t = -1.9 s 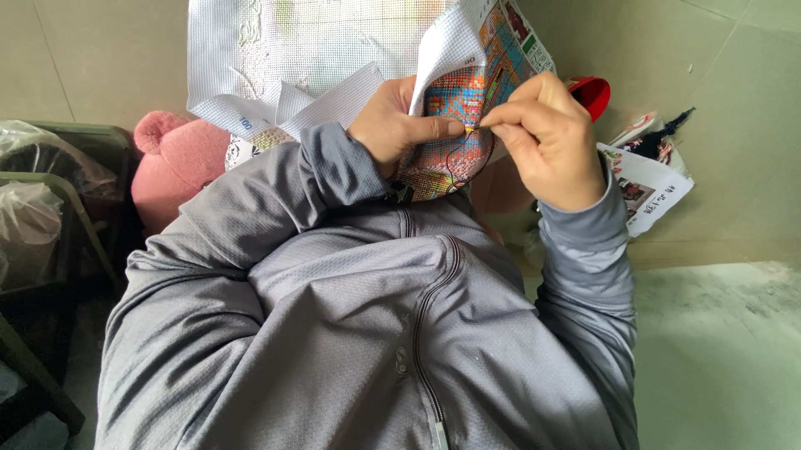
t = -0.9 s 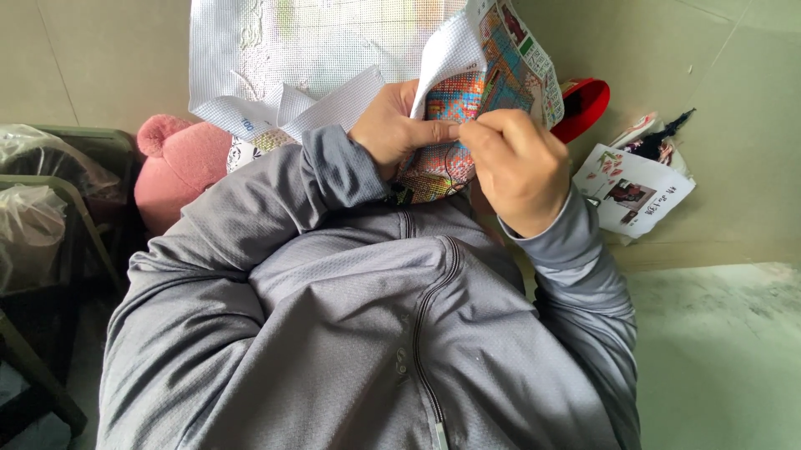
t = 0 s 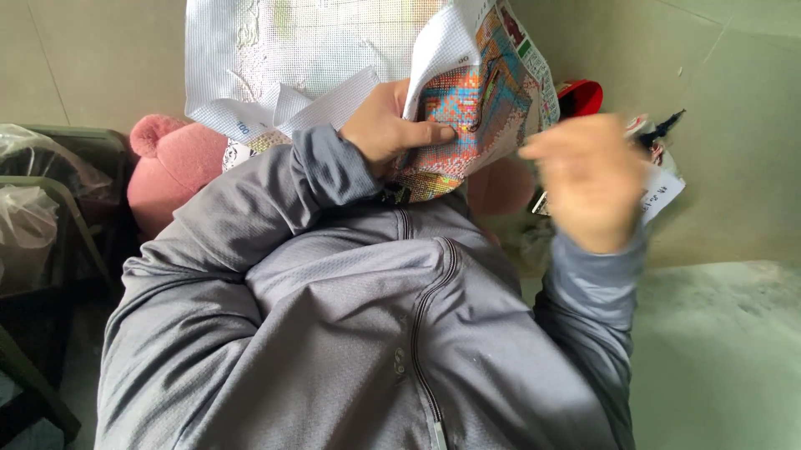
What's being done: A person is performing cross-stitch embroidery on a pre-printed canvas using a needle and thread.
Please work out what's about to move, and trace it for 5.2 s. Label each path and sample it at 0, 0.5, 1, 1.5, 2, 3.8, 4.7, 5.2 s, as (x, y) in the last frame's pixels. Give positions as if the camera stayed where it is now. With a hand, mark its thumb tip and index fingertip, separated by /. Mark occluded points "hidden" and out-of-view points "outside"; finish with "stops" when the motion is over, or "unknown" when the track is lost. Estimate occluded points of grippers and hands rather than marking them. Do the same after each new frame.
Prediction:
needle with dark thread: (517, 149) (468, 129) (468, 129) (468, 130) (471, 131) (509, 144) (467, 130) (466, 128)
right hand: (556, 144)/(552, 136) (496, 140)/(481, 126) (498, 144)/(480, 127) (498, 140)/(480, 128) (493, 132)/(479, 126) (522, 160)/(526, 155) (492, 141)/(478, 127) (490, 135)/(476, 122)

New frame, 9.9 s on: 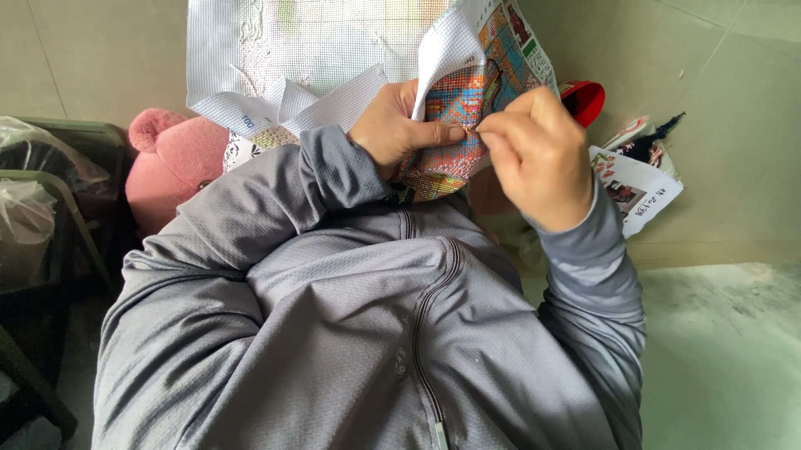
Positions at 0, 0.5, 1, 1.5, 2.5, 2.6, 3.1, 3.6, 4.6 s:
needle with dark thread: (473, 130) (476, 129) (469, 132) (521, 197) (474, 129) (474, 129) (473, 133) stops
right hand: (494, 132)/(485, 128) (495, 125)/(486, 125) (471, 143)/(490, 116) (608, 215)/(584, 197) (499, 141)/(487, 126) (500, 142)/(487, 128) (498, 143)/(484, 128) (496, 133)/(487, 131) (497, 134)/(485, 135)

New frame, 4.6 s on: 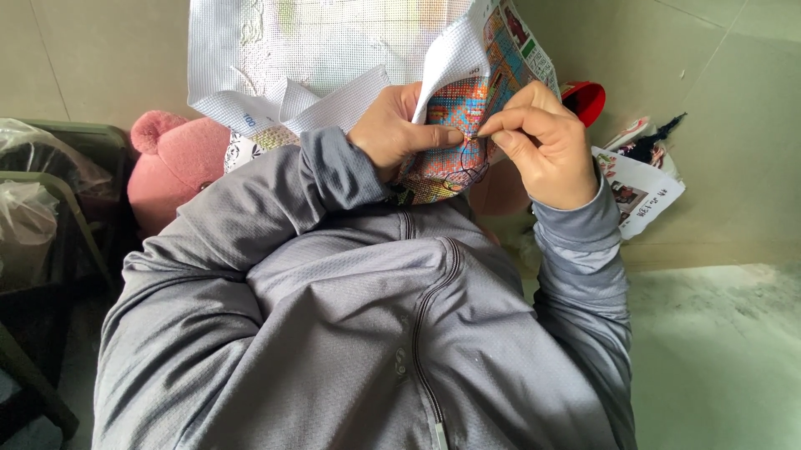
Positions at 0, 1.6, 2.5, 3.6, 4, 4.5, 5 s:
needle with dark thread: (474, 136) (696, 71) (476, 133) (474, 142) (509, 179) (703, 402) (475, 219)
left hand: (454, 144)/(465, 107) (452, 133)/(460, 106) (453, 143)/(462, 113) (456, 146)/(468, 109) (452, 139)/(462, 110) (428, 169)/(465, 96) (425, 139)/(414, 126)
right hand: (497, 135)/(486, 135) (760, 121)/(750, 103) (505, 151)/(486, 132) (478, 144)/(490, 135) (525, 172)/(539, 175) outside (493, 231)/(501, 228)

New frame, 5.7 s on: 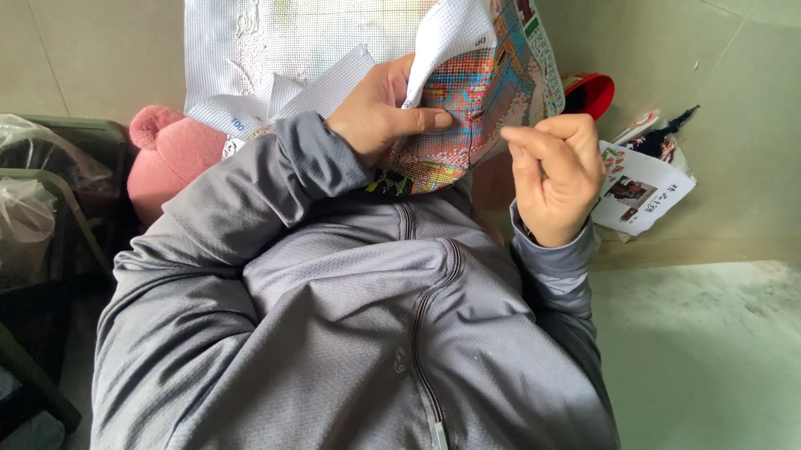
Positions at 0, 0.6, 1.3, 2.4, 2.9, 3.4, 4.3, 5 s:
printed cross-stitch canvas: (398, 50) (395, 52) (396, 54) (402, 57) (406, 63) (433, 33) (455, 77) (448, 82)
needle with dark thread: (498, 132) (474, 121) (473, 126) (465, 132) (465, 148) hidden hidden (466, 110)
left hand: (444, 129)/(462, 74) (442, 135)/(458, 85) (441, 139)/(459, 87) (439, 142)/(458, 98) (441, 150)/(461, 107) (434, 129)/(480, 109) (418, 112)/(419, 86) (440, 114)/(444, 83)
right hand: (512, 141)/(510, 130) (498, 140)/(486, 121) (501, 145)/(484, 127) (483, 147)/(472, 127) (482, 154)/(476, 141) (527, 108)/(536, 14) (442, 148)/(422, 126) (468, 110)/(478, 97)

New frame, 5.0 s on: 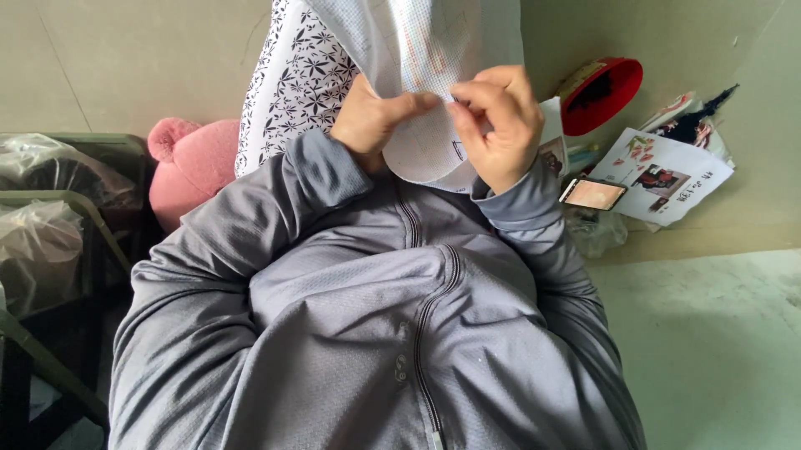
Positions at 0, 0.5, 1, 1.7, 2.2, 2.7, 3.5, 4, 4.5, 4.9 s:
printed cross-stitch canvas: (432, 72) (454, 87) (459, 96) (458, 93) stops
needle with dark thread: (449, 100) (723, 48) (602, 73) (461, 102) stops
right hand: (453, 100)/(459, 86) (737, 54)/(737, 39) (636, 76)/(627, 50) (478, 106)/(470, 100) (478, 104)/(470, 99) (475, 103)/(467, 98) (474, 104)/(466, 103) (475, 102)/(467, 100) (469, 102)/(467, 100) (467, 103)/(466, 101)

